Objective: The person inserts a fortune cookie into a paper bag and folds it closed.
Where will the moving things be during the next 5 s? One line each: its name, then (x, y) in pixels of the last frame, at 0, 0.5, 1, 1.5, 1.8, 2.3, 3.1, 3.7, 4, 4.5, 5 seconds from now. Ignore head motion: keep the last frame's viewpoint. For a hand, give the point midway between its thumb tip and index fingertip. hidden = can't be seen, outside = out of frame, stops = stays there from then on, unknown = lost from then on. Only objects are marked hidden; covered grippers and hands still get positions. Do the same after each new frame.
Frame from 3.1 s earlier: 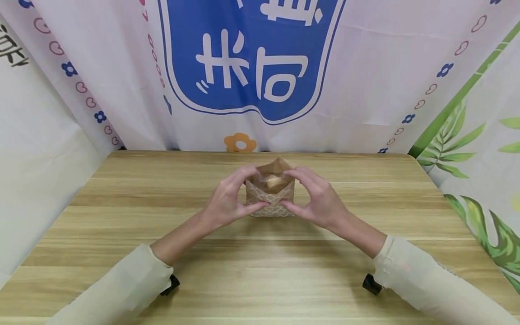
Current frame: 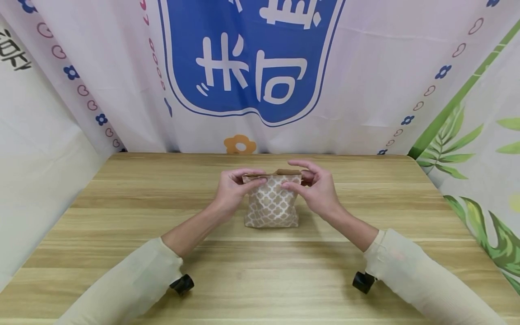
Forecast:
patterned brown paper bag: (271, 200) (273, 204) (274, 209) (275, 211) (275, 211) (276, 213) (274, 215) (273, 208) stops
left hand: (258, 177) (258, 178) (255, 180) (251, 178) (250, 176) (251, 175) (248, 178) (251, 182) (249, 183) (254, 182) (274, 183)
right hand: (278, 174) (277, 177) (280, 177) (282, 175) (286, 176) (285, 176) (287, 180) (285, 183) (286, 182) (284, 187) (284, 187)

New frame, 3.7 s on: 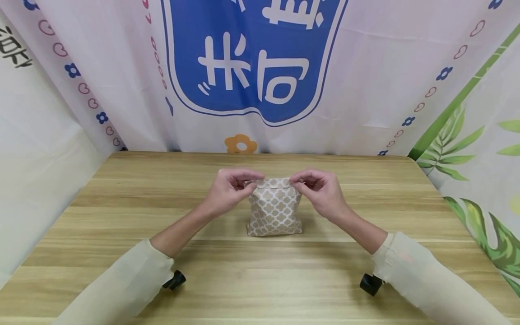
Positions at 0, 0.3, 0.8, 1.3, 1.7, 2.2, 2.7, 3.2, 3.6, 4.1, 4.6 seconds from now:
left hand: (252, 182) (251, 183) (255, 182) (276, 183) (279, 184) (279, 183) (277, 184) (273, 185) (270, 184) (262, 184) (257, 184)

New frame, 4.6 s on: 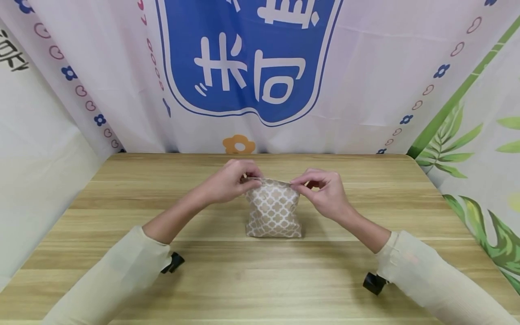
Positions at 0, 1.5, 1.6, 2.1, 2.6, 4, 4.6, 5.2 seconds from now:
left hand: (255, 184) (245, 181) (244, 182) (250, 179) (273, 182) (278, 183) (275, 183) (265, 184)

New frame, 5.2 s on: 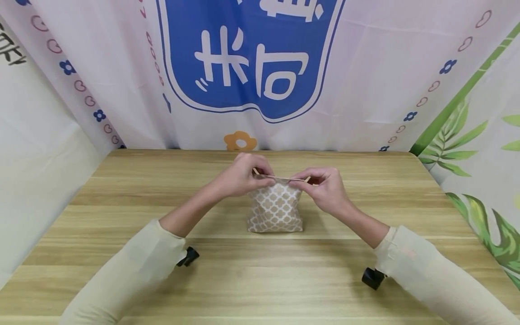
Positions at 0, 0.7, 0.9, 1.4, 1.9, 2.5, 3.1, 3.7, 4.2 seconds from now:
patterned brown paper bag: (275, 206) (276, 206) (276, 205) (277, 204) (277, 203) (276, 209) (277, 215) stops
left hand: (267, 182) (261, 180) (261, 180) (258, 179) (253, 178) (251, 180) (251, 187) stops

